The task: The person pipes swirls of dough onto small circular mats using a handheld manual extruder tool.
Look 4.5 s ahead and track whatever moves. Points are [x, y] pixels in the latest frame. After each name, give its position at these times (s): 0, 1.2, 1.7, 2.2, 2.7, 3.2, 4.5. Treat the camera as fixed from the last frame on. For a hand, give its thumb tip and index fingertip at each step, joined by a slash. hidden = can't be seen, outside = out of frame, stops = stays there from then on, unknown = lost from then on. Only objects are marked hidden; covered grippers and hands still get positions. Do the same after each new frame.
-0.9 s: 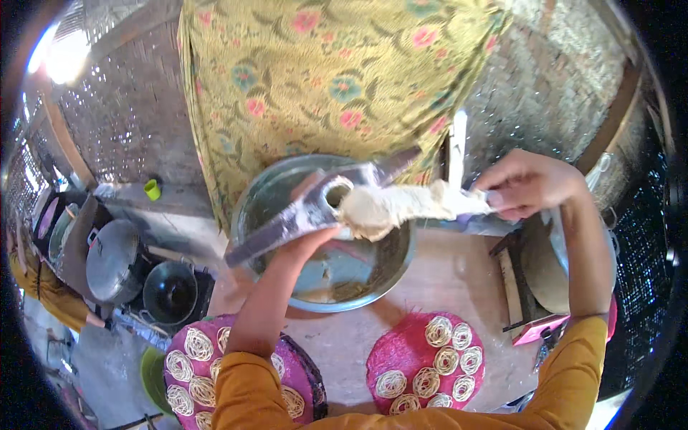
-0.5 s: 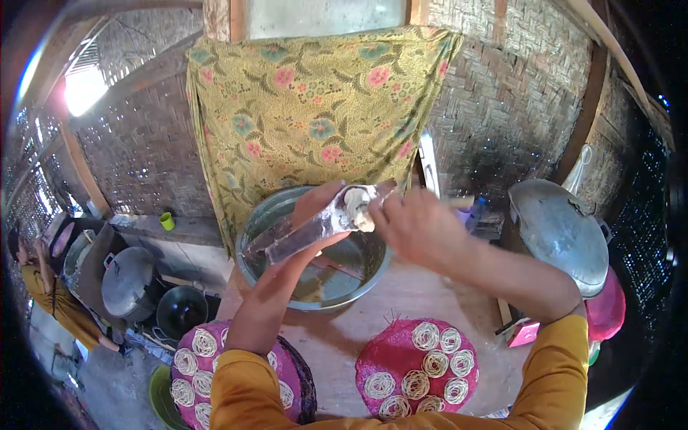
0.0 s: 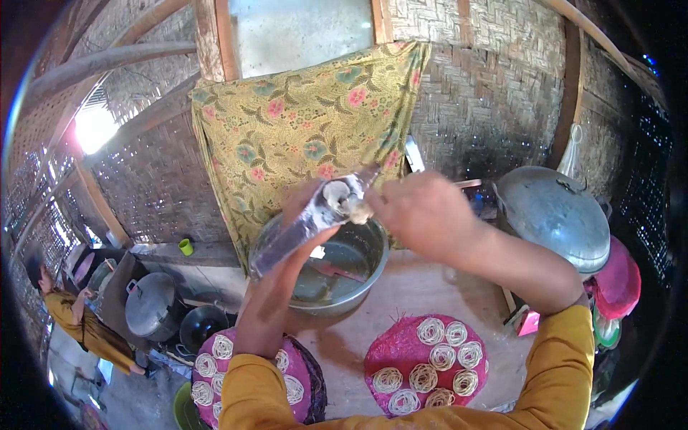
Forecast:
wooden extruder handle with brass barrel: [328, 206] [206, 209] [267, 272] [395, 376] [346, 408] [353, 420] [476, 373]
wooden extruder plunger handle: hidden hidden [386, 349] [441, 340] [332, 384] [334, 399] [500, 333]
wooden dough spreading stick: [425, 196] [334, 290] [360, 279] stops
left hand: [342, 206]/[333, 188] [209, 210]/[198, 201] [286, 275]/[283, 264] [428, 394]/[424, 373] [372, 411]/[362, 402] [368, 420]/[361, 421] [402, 316]/[451, 263]
right hand: [399, 214]/[386, 199] [337, 284]/[332, 277] [408, 316]/[365, 347] [459, 381]/[467, 330] [487, 382]/[486, 372] [493, 378]/[493, 375] [531, 336]/[496, 369]

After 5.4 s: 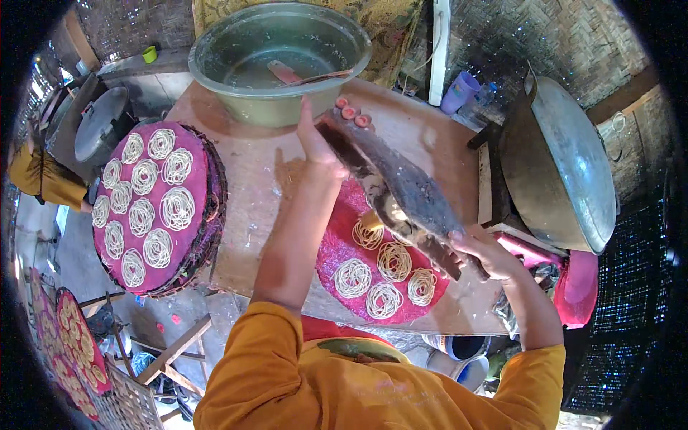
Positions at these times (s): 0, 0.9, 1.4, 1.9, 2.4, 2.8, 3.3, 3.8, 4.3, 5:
wooden extruder handle with brass barrel: [382, 210] [339, 220] [332, 229] [359, 191] [359, 182] [357, 187] [252, 249] [213, 293] [196, 262] [340, 258]
wooden extruder plunger handle: [406, 191] [356, 199] [352, 213] [371, 167] [371, 161] [370, 169] [274, 235] [244, 278] [234, 260] [371, 258]
round red-pink mesh mat: [382, 253] [382, 253] [382, 253] [382, 253] [382, 253] [382, 253] [389, 246] [383, 244] [401, 148] [445, 145]
left hand: [311, 100]/[338, 108] [248, 121]/[269, 132] [235, 140]/[259, 151] [258, 108]/[283, 117] [261, 109]/[281, 119] [267, 118]/[283, 132] [40, 203]/[140, 250] [78, 297]/[166, 314] [72, 266]/[144, 298] [366, 297]/[373, 259]
right hand: [454, 237]/[445, 253] [407, 220]/[399, 250] [405, 236]/[402, 263] [417, 182]/[413, 209] [414, 176]/[420, 203] [408, 181]/[409, 203] [433, 172]/[432, 176] [422, 182]/[427, 183] [425, 97]/[426, 96] [419, 282]/[418, 274]

